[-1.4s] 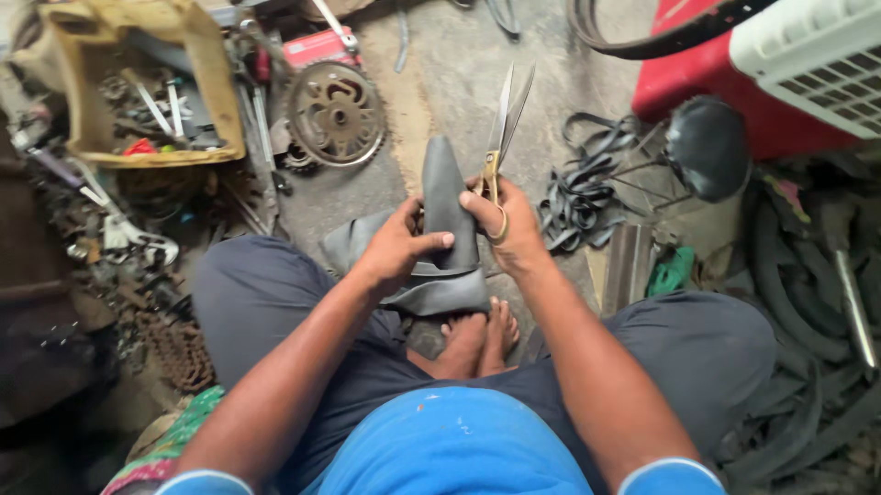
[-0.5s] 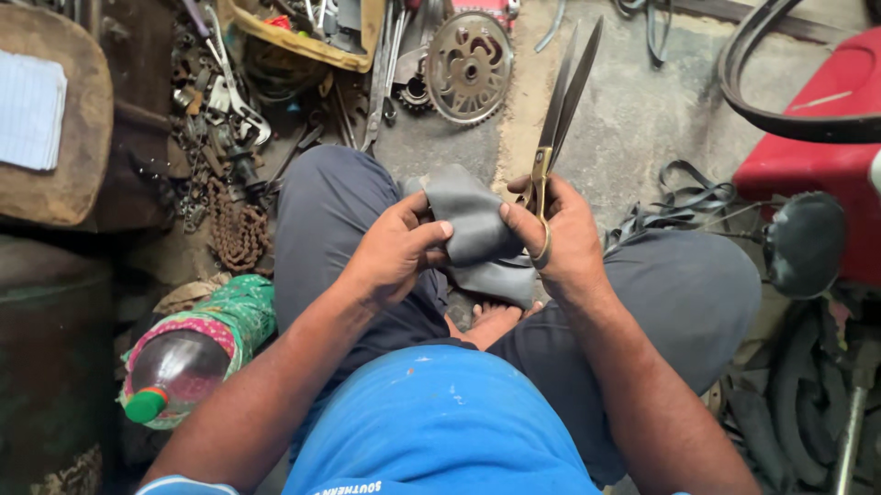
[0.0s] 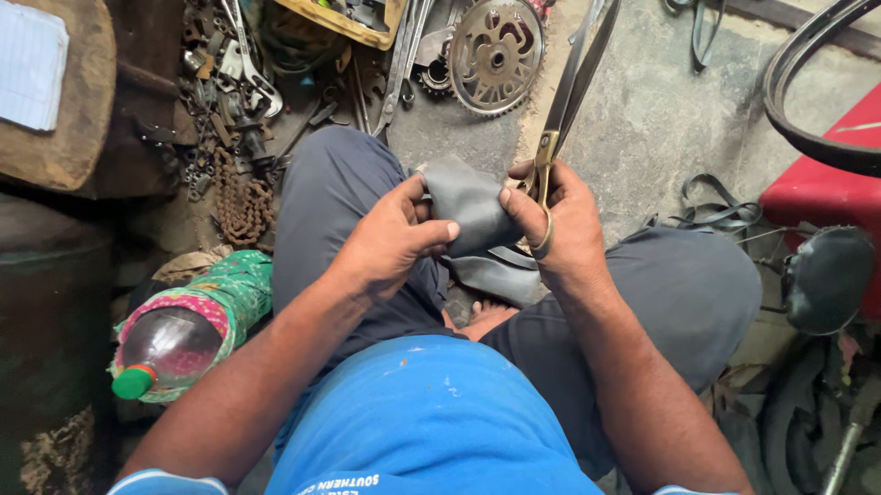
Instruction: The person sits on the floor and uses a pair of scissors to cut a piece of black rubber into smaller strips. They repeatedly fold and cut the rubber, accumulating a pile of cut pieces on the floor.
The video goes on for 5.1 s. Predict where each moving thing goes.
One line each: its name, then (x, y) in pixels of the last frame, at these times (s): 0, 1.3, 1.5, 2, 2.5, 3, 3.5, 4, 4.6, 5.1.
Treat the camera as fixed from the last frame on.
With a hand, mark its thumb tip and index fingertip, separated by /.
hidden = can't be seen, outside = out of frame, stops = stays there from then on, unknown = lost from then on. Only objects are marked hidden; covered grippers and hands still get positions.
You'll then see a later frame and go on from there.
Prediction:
large brass-handled scissors: (549, 143) (599, 143) (606, 143) (611, 147) (610, 147) (612, 147) (621, 148) (592, 153) (593, 158) (627, 159)
dark grey rubber piece: (467, 209) (501, 212) (506, 213) (512, 213) (514, 207) (509, 202) (513, 214) (497, 214) (492, 215) (548, 236)
left hand: (456, 228)/(460, 185) (467, 221)/(486, 179) (470, 220)/(485, 180) (481, 221)/(493, 177) (488, 222)/(496, 178) (485, 225)/(496, 173) (483, 245)/(507, 188) (476, 213)/(479, 166) (459, 205)/(462, 189) (522, 315)/(549, 301)
right hand: (504, 195)/(515, 172) (550, 191)/(557, 166) (556, 193)/(562, 168) (562, 195)/(566, 169) (561, 195)/(567, 170) (559, 196)/(566, 169) (562, 195)/(573, 160) (557, 192)/(549, 175) (553, 219)/(556, 183) (641, 181)/(584, 181)

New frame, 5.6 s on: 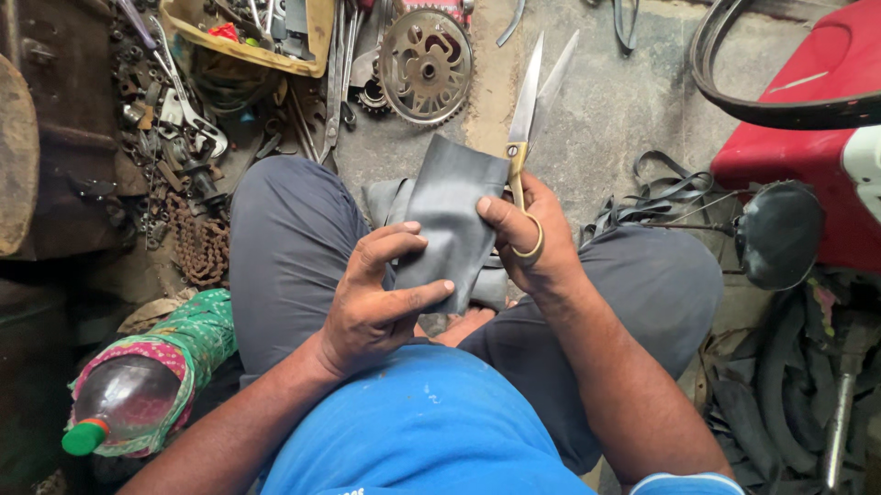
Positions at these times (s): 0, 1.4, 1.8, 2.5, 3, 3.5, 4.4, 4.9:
large brass-handled scissors: (516, 154) (508, 169) (508, 170) (486, 180) (486, 176) (485, 185) (497, 184) (477, 199)
dark grey rubber piece: (449, 223) (428, 241) (433, 238) (434, 252) (436, 252) (431, 256) (425, 252) (378, 233)
left hand: (433, 310)/(447, 292) (395, 255)/(414, 209) (411, 248)/(420, 233) (412, 248)/(441, 242) (409, 252)/(444, 247) (419, 259)/(431, 247) (407, 257)/(420, 231) (375, 224)/(373, 182)
right hand: (482, 200)/(478, 174) (475, 214)/(473, 186) (477, 215)/(475, 188) (456, 231)/(454, 203) (457, 229)/(456, 200) (452, 241)/(457, 207) (458, 234)/(465, 206) (447, 252)/(454, 217)

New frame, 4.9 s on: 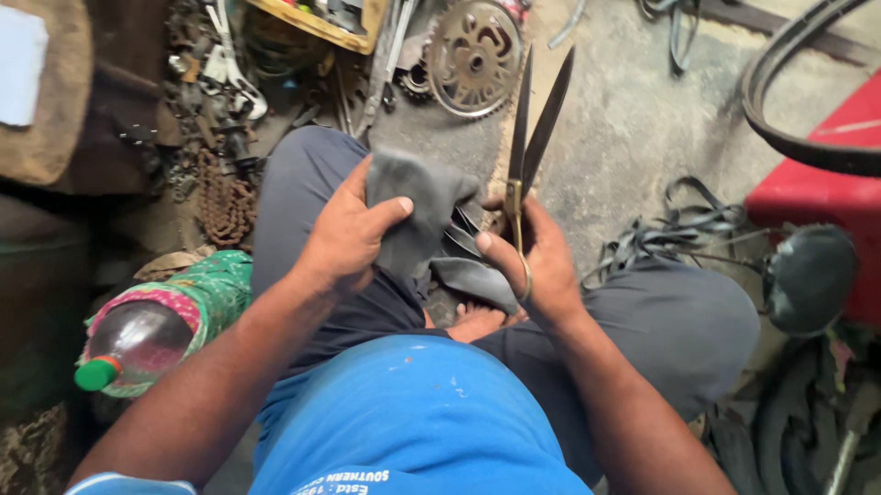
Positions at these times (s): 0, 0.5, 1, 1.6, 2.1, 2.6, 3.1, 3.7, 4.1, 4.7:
large brass-handled scissors: (515, 193) (460, 274) (449, 278) (453, 276) (453, 277) (454, 273) (451, 270) (474, 279) (522, 289) (559, 302)
dark grey rubber piece: (410, 213) (357, 187) (378, 216) (379, 215) (378, 214) (377, 225) (386, 222) (416, 222) (482, 234) (531, 250)
left hand: (409, 203)/(413, 162) (350, 185)/(366, 129) (377, 211)/(395, 190) (384, 208)/(399, 190) (380, 206)/(399, 190) (390, 204)/(404, 194) (394, 182)/(412, 189) (430, 182)/(438, 198) (512, 206)/(511, 214) (567, 232)/(562, 236)
right hand: (478, 241)/(489, 208) (455, 320)/(447, 291) (437, 327)/(441, 291) (440, 322)/(453, 290) (439, 324)/(446, 289) (439, 320)/(445, 285) (439, 317)/(441, 283) (455, 320)/(465, 306) (498, 324)/(512, 301) (536, 329)/(550, 320)

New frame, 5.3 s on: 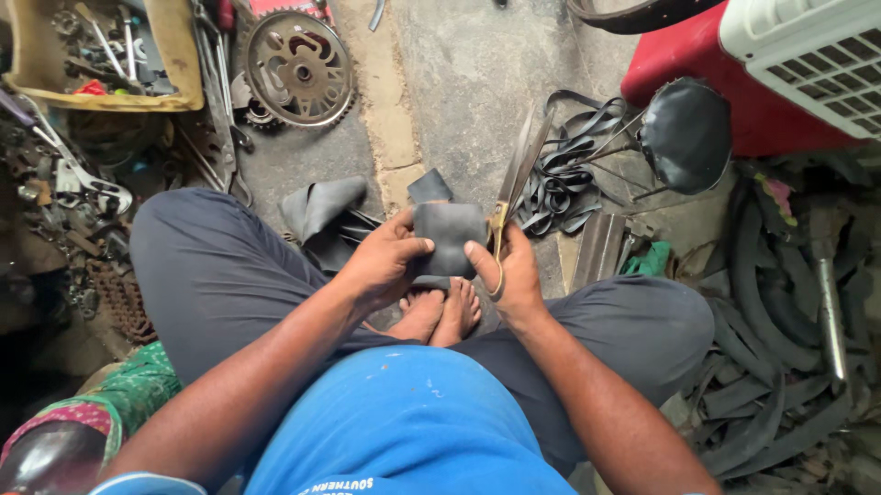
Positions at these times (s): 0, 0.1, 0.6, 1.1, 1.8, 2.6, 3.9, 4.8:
large brass-handled scissors: (500, 213) (501, 211) (478, 214) (465, 215) (441, 261) (413, 279) stops
dark grey rubber piece: (449, 238) (447, 239) (425, 251) (415, 251) (425, 301) (357, 189) (363, 196) (363, 198)
left hand: (431, 246)/(444, 211) (422, 245)/(433, 217) (395, 252)/(404, 232) (406, 265)/(412, 238) (427, 302)/(427, 293) (377, 197)/(373, 183) (368, 194)/(374, 190) (366, 197)/(372, 190)
right hand: (468, 245)/(479, 220) (469, 243)/(480, 220) (452, 251)/(459, 232) (440, 254)/(451, 230) (428, 282)/(442, 243) (397, 322)/(407, 286) (404, 319)/(415, 302) (400, 322)/(411, 295)

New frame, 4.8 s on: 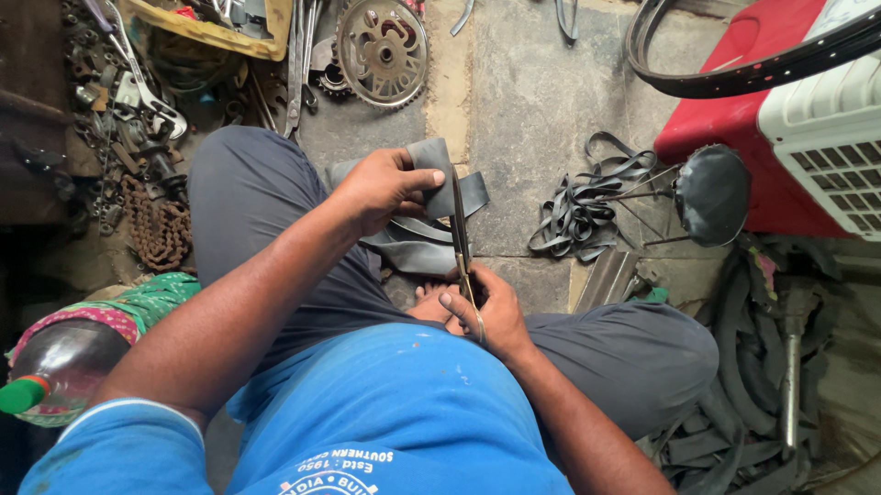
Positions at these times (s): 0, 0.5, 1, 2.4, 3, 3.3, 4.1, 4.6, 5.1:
large brass-handled scissors: (463, 263) (463, 263) (460, 268) (464, 263) (459, 263) (464, 259) (519, 226) (506, 231) (461, 249)
dark grey rubber piece: (432, 177) (432, 180) (429, 177) (445, 211) (441, 212) (447, 221) (460, 220) (455, 182) (448, 171)
left hand: (438, 176)/(440, 172) (438, 178)/(440, 176) (431, 171)/(434, 172) (445, 187)/(450, 184) (440, 182)/(438, 183) (450, 193)/(447, 195) (461, 241)/(476, 210) (443, 184)/(449, 181) (442, 174)/(448, 168)
right hand: (442, 298)/(453, 277) (444, 297)/(454, 281) (443, 300)/(452, 284) (446, 290)/(456, 272) (445, 294)/(453, 282) (447, 288)/(457, 270) (485, 250)/(501, 232) (477, 255)/(491, 240) (436, 280)/(453, 256)

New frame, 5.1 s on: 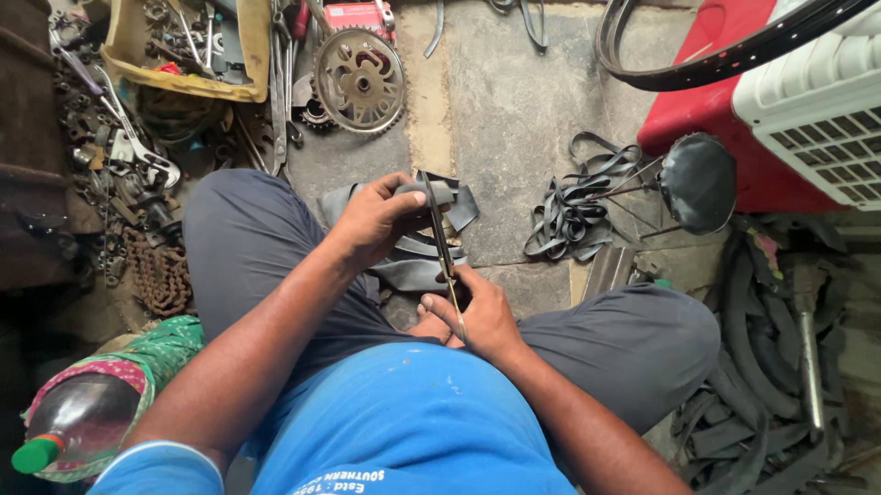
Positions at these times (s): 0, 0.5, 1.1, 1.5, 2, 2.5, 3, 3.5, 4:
dark grey rubber piece: (425, 194) (426, 195) (422, 194) (422, 195) (422, 197) (416, 206) (376, 168) (396, 159) (406, 177)
left hand: (420, 197)/(425, 191) (414, 191)/(417, 189) (412, 186)/(408, 186) (411, 186)/(409, 187) (413, 189)/(412, 188) (420, 197)/(415, 199) (370, 160)/(367, 159) (389, 164)/(395, 148) (414, 195)/(412, 189)
right hand: (425, 302)/(441, 276) (425, 296)/(440, 276) (419, 293)/(438, 277) (419, 292)/(439, 280) (421, 295)/(438, 287) (424, 290)/(442, 283) (424, 288)/(436, 277) (431, 280)/(441, 273) (424, 289)/(440, 268)

